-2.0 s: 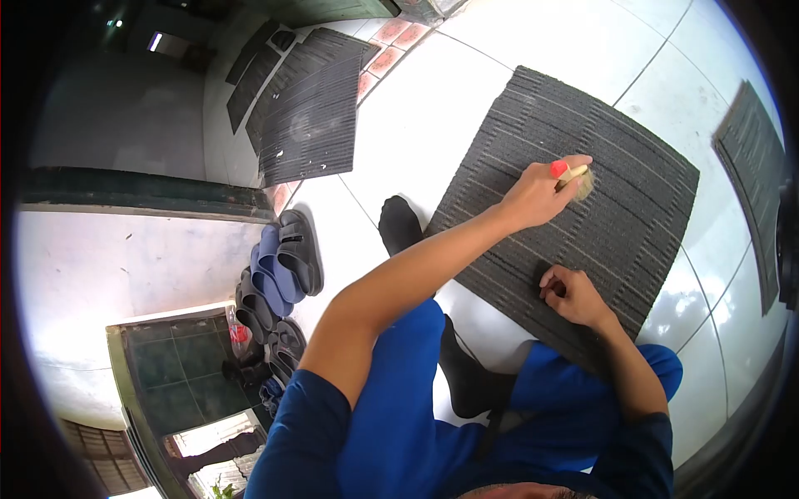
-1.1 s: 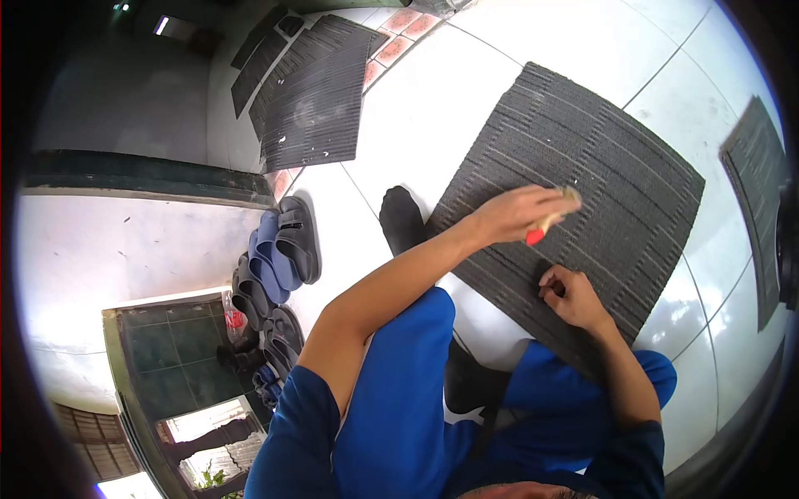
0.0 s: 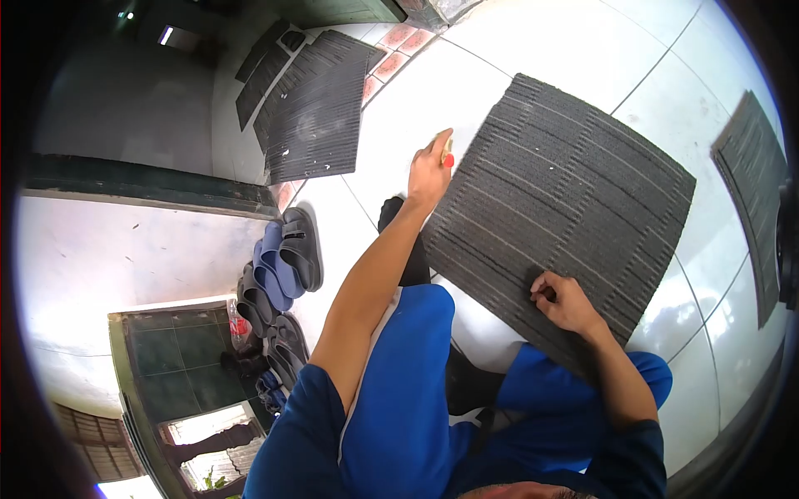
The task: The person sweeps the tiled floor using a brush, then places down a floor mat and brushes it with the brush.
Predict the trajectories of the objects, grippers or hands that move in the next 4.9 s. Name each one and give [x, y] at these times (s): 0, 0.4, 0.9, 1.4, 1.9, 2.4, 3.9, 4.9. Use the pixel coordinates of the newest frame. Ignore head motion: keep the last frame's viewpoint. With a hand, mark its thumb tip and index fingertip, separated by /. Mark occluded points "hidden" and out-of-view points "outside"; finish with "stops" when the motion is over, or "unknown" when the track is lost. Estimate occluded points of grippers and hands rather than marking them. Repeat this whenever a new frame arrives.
wooden brush with red-tipped handle: [448, 152] [561, 224] [480, 173] [497, 155] [593, 227] [433, 141] [461, 177] [548, 261]
left hand: [453, 153]/[456, 129] [566, 229]/[584, 208] [485, 173]/[484, 148] [501, 158]/[504, 133] [597, 233]/[608, 219] [440, 140]/[436, 119] [467, 176]/[473, 154] [554, 260]/[574, 250]

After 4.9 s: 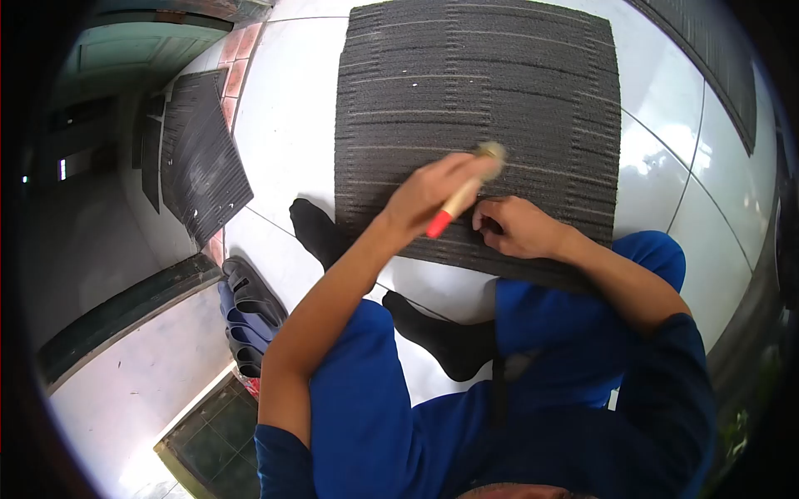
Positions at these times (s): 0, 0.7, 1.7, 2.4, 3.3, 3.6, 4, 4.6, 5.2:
wooden brush with red-tipped handle: [467, 190] [518, 244] [271, 193] [362, 187] [332, 130] [500, 137] [331, 91] [297, 106] [341, 80]
left hand: [474, 185]/[491, 162] [518, 237]/[536, 216] [284, 182]/[282, 169] [377, 182]/[380, 161] [346, 122]/[341, 104] [514, 134]/[523, 116] [343, 87]/[342, 70] [306, 99]/[300, 87] [351, 76]/[347, 63]
right hand: [493, 234]/[485, 225] [498, 315]/[488, 309] [499, 295]/[487, 288] [496, 296]/[483, 288] [495, 297]/[484, 288] [496, 294]/[486, 287] [493, 296]/[483, 287] stops

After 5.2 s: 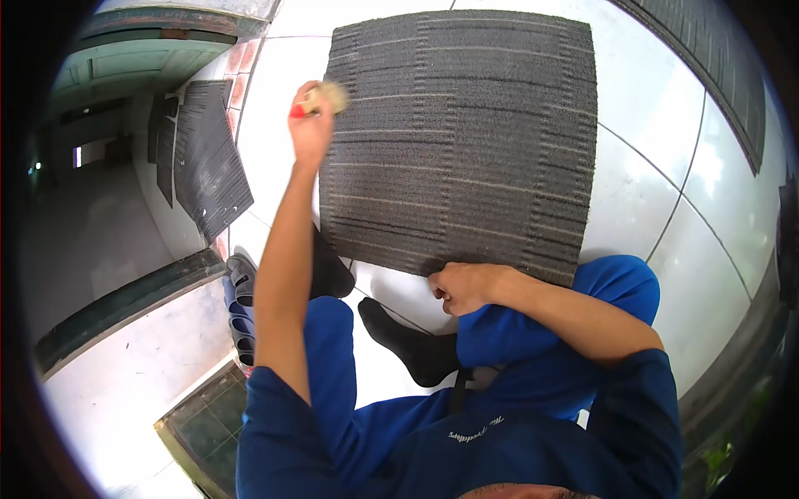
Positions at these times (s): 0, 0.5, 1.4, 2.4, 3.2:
wooden brush with red-tipped handle: [318, 102] [494, 86] [339, 69] [412, 95] [325, 66]
left hand: [327, 98]/[324, 86] [508, 86]/[515, 67] [348, 67]/[350, 53] [429, 89]/[438, 67] [327, 62]/[322, 48]

